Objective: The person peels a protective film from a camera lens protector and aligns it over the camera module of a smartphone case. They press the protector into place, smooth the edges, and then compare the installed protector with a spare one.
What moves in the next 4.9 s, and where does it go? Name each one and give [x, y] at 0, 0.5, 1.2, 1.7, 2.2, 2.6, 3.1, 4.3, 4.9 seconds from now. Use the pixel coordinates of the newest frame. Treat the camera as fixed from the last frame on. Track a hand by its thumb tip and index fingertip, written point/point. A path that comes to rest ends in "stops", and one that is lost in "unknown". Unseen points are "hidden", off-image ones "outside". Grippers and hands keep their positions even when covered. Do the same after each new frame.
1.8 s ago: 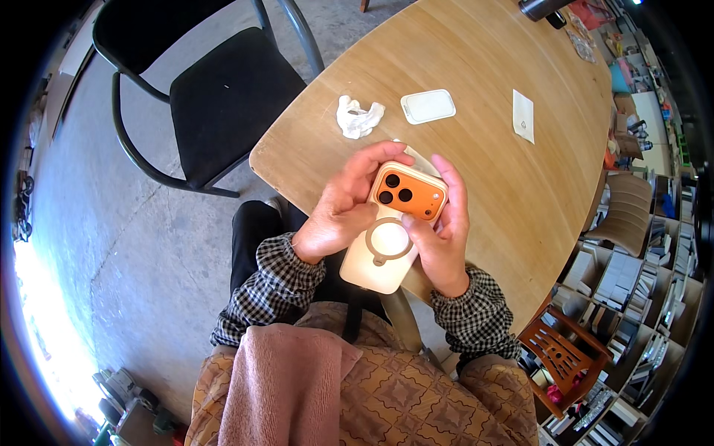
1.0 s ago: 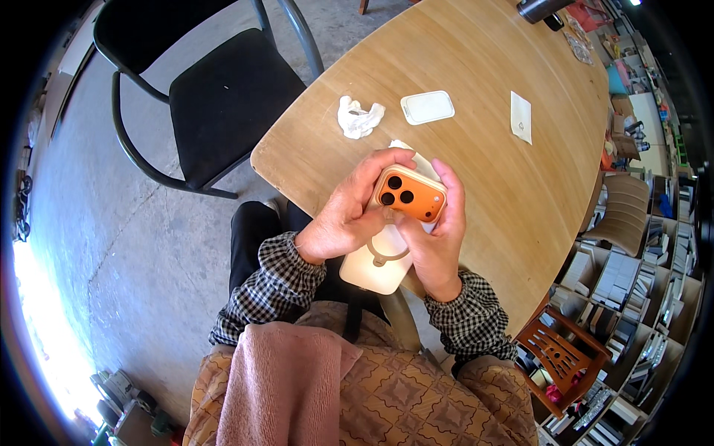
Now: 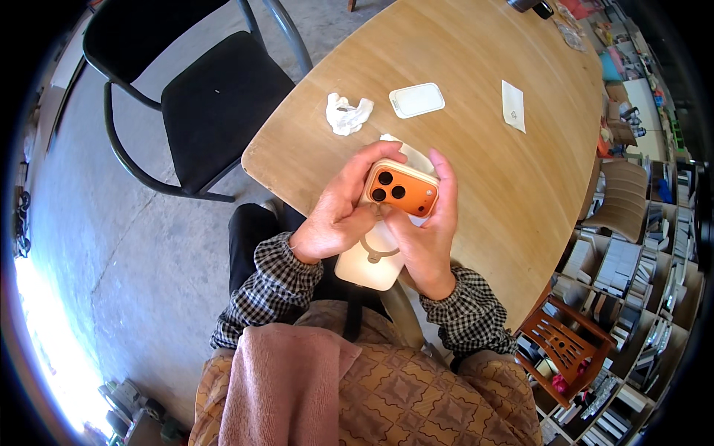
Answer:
smartphone in cream case: [383, 230] [383, 229] [385, 225] [386, 225] [387, 226] [361, 241] [326, 268] [307, 261] [309, 256]
orange and black camera lens protector: [402, 191] [402, 190] [402, 188] [400, 190] [404, 187] [375, 202] [335, 227] [310, 225] [313, 225]
left hand: [375, 211]/[398, 145] [375, 210]/[398, 146] [384, 204]/[391, 139] [383, 202]/[386, 133] [361, 177]/[365, 130] [354, 238]/[347, 191] [324, 265]/[311, 224] [297, 257]/[288, 225] [298, 254]/[288, 221]
right hand: [384, 206]/[429, 153] [385, 204]/[427, 153] [407, 194]/[428, 151] [441, 185]/[417, 161] [452, 179]/[420, 162] [434, 194]/[398, 174] [382, 224]/[353, 187] [341, 251]/[338, 194] [341, 247]/[337, 190]

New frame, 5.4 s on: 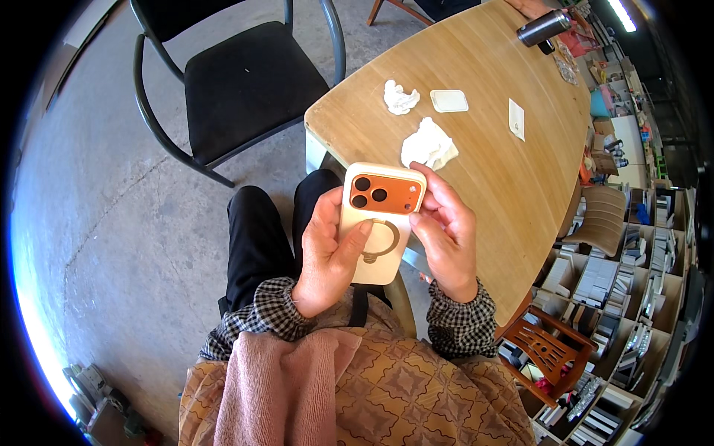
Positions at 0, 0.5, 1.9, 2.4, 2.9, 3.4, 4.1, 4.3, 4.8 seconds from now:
smartphone in cream case: [377, 226] [355, 257] [350, 272] [352, 272] stops
orange and black camera lens protector: [385, 194] [381, 224] [366, 238] stops
left hand: [366, 222]/[359, 190] [357, 241]/[366, 223] [348, 266]/[345, 242] [355, 267]/[348, 244] [361, 269]/[352, 247] stops
right hand: [413, 215]/[413, 165] [421, 230]/[415, 180] [374, 248]/[363, 209] stops

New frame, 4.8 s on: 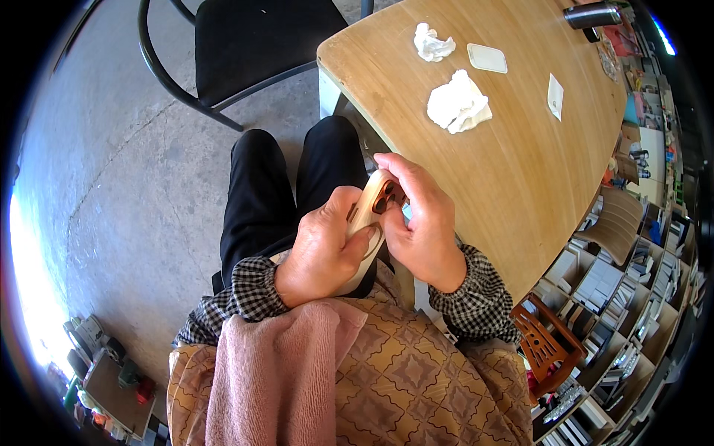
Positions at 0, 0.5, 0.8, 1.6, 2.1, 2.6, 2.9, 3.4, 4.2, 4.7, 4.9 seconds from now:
smartphone in cream case: [366, 229] [358, 226] [354, 234] [354, 244] [349, 237] [352, 158] [459, 81] [590, 110] [572, 103] [567, 98] [564, 95]
orange and black camera lens protector: [387, 197] [384, 191] [384, 209] [382, 220] [377, 212] [538, 126] [539, 123] [546, 118] stops
left hand: [368, 232]/[364, 204] [361, 221]/[359, 192] [359, 231]/[363, 204] [360, 240]/[363, 214] [353, 231]/[355, 204] [334, 149]/[334, 110] [440, 65]/[437, 20] [583, 97]/[583, 53] [564, 92]/[563, 56] [563, 88]/[557, 43] [558, 85]/[556, 47]
right hand: [389, 206]/[382, 158] [398, 200]/[392, 171] [402, 195]/[386, 180] [402, 205]/[389, 199] [381, 222]/[383, 198] [563, 130]/[556, 93] [555, 120]/[548, 102] [562, 119]/[555, 102] [560, 112]/[552, 95] stops

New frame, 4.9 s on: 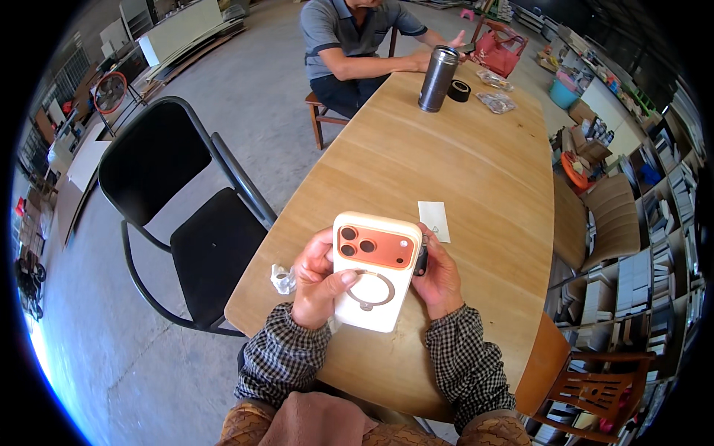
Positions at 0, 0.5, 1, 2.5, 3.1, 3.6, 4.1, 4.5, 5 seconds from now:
smartphone in cream case: [373, 272] [355, 250] [362, 260] [389, 311] [398, 305] stops
orange and black camera lens protector: [423, 255] [426, 249] [431, 248] [449, 248] [461, 246] [466, 244] [476, 244] [477, 246] [467, 247]
left hand: [353, 276]/[349, 227] [331, 240]/[348, 216] [317, 219]/[379, 214] [345, 278]/[404, 271] [357, 272]/[418, 260] [355, 260]/[416, 248] [365, 261]/[420, 248] [356, 273]/[418, 257] [352, 272]/[414, 254]
right hand: [430, 242]/[421, 227] [441, 237]/[430, 221] [448, 237]/[433, 217] [470, 240]/[455, 213] [483, 246]/[468, 204] [491, 247]/[474, 203] [503, 246]/[484, 200] [503, 250]/[484, 202] [490, 251]/[472, 203]

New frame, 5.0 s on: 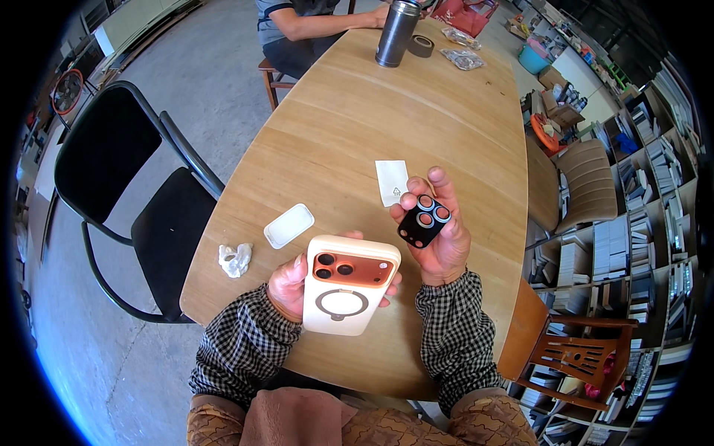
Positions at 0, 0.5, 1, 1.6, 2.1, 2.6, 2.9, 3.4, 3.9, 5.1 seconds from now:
smartphone in cream case: [347, 285] [350, 285] [353, 286] [350, 270] [348, 268] [372, 288] [374, 291] [376, 292] [378, 287] [330, 291]
orange and black camera lens protector: [424, 221] [437, 212] [440, 208] [445, 206] [422, 189] [405, 195] [398, 199] [397, 201] [404, 197] [407, 196]
left hand: [292, 259]/[362, 232] [302, 256]/[373, 234] [308, 259]/[381, 239] [309, 234]/[377, 224] [330, 284]/[340, 187] [356, 329]/[368, 202] [358, 333]/[371, 204] [358, 337]/[371, 201] [359, 328]/[370, 198] [254, 252]/[365, 218]
right hand: [452, 225]/[428, 169] [469, 214]/[443, 162] [473, 210]/[447, 159] [479, 203]/[453, 150] [444, 178]/[433, 149] [419, 183]/[413, 155] [411, 185]/[407, 156] [407, 187]/[404, 156] [416, 181]/[410, 156] [423, 182]/[407, 166]

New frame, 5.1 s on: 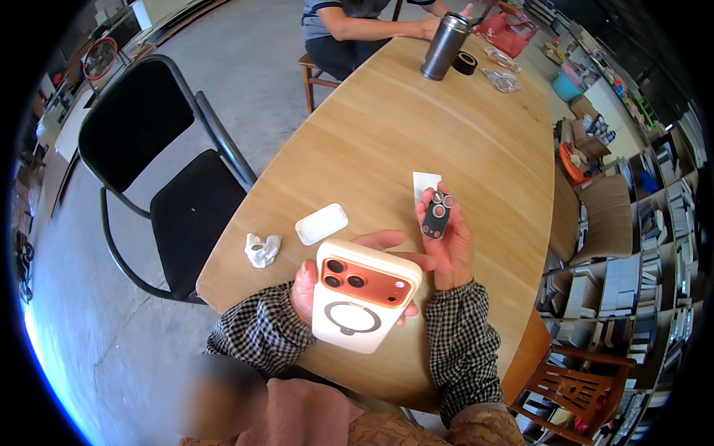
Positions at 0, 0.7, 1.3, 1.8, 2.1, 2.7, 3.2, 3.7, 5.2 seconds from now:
smartphone in cream case: [360, 299] [347, 291] [361, 285] stops
left hand: [293, 252]/[401, 233] [293, 232]/[397, 234] [314, 222]/[409, 241] [308, 221]/[404, 240] [307, 226]/[403, 246] [298, 220]/[402, 252] [316, 232]/[412, 256] [300, 229]/[402, 255] [309, 232]/[403, 254]

